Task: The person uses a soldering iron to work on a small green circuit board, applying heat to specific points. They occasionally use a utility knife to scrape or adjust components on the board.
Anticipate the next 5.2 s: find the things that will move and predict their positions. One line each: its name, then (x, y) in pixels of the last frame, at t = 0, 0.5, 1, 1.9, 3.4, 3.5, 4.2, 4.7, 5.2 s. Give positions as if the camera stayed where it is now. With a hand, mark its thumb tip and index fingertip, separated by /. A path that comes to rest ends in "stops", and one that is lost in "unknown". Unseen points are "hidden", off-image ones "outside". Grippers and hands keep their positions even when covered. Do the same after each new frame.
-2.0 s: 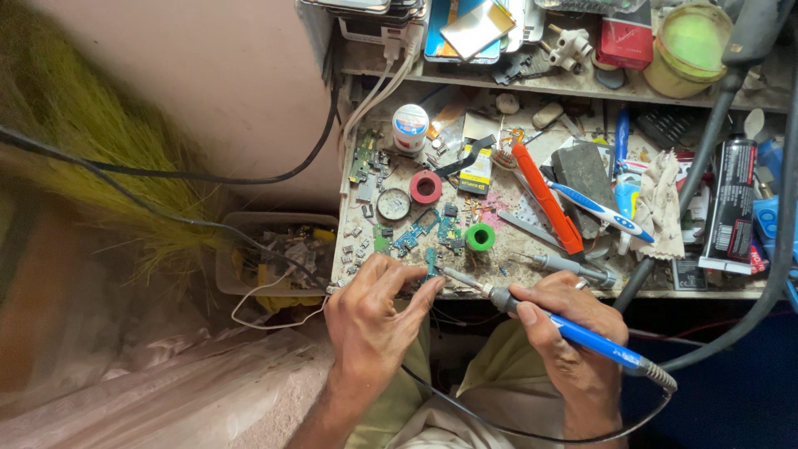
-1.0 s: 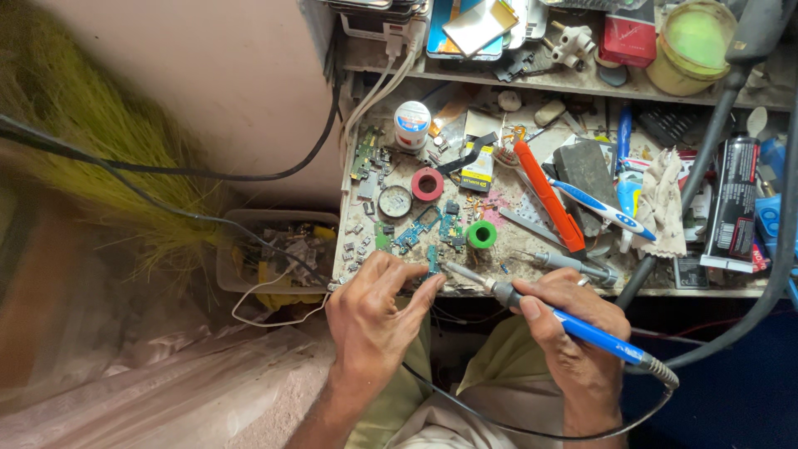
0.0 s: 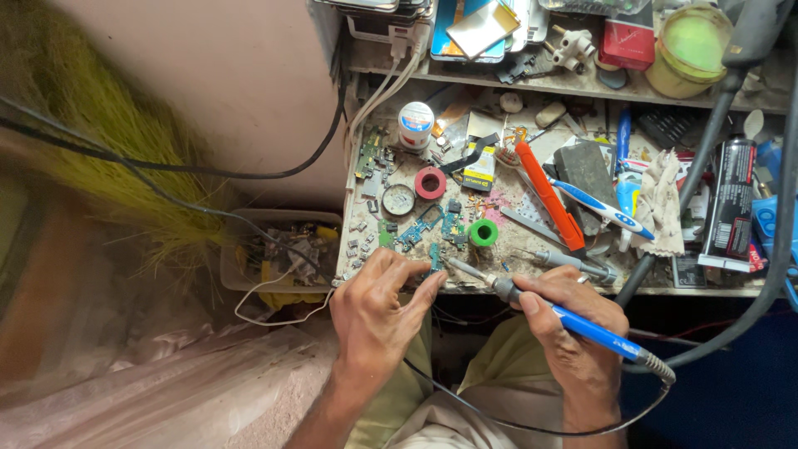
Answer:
right hand: (524, 297)/(522, 276) (522, 296)/(519, 276) (523, 295)/(519, 275) (526, 294)/(521, 275) (521, 319)/(515, 293) (518, 318)/(514, 292) (512, 318)/(510, 291) (519, 314)/(516, 287) (542, 302)/(531, 278)

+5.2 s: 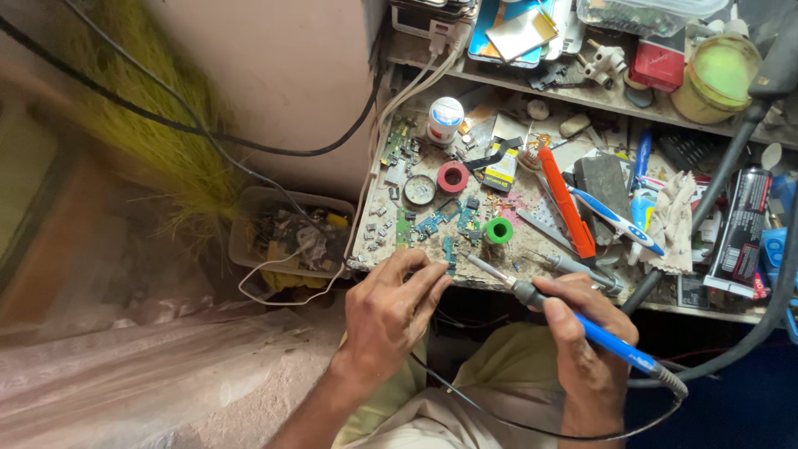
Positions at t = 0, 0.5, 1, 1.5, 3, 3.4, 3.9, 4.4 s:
blue soldering iron: (579, 324) (592, 316) (586, 297) stops
left hand: (447, 281)/(444, 263) (454, 291)/(448, 266) (466, 296)/(456, 277) (472, 293)/(456, 276) stops
right hand: (550, 306)/(540, 282) (558, 289)/(555, 281) (552, 268)/(548, 274) stops

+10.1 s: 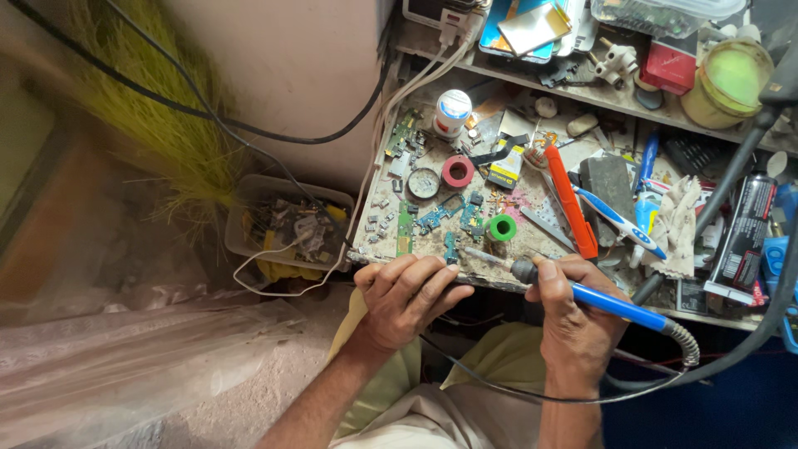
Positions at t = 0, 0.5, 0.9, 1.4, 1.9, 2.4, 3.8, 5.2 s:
blue soldering iron: (579, 293) (578, 293) (578, 292) (571, 315) (564, 318) (560, 318) (564, 319) (569, 315)
right hand: (546, 267)/(542, 273) (546, 267)/(542, 273) (546, 267)/(542, 273) (538, 290)/(539, 276) (526, 295)/(530, 276) (525, 296)/(529, 278) (527, 295)/(529, 278) (532, 292)/(533, 277)

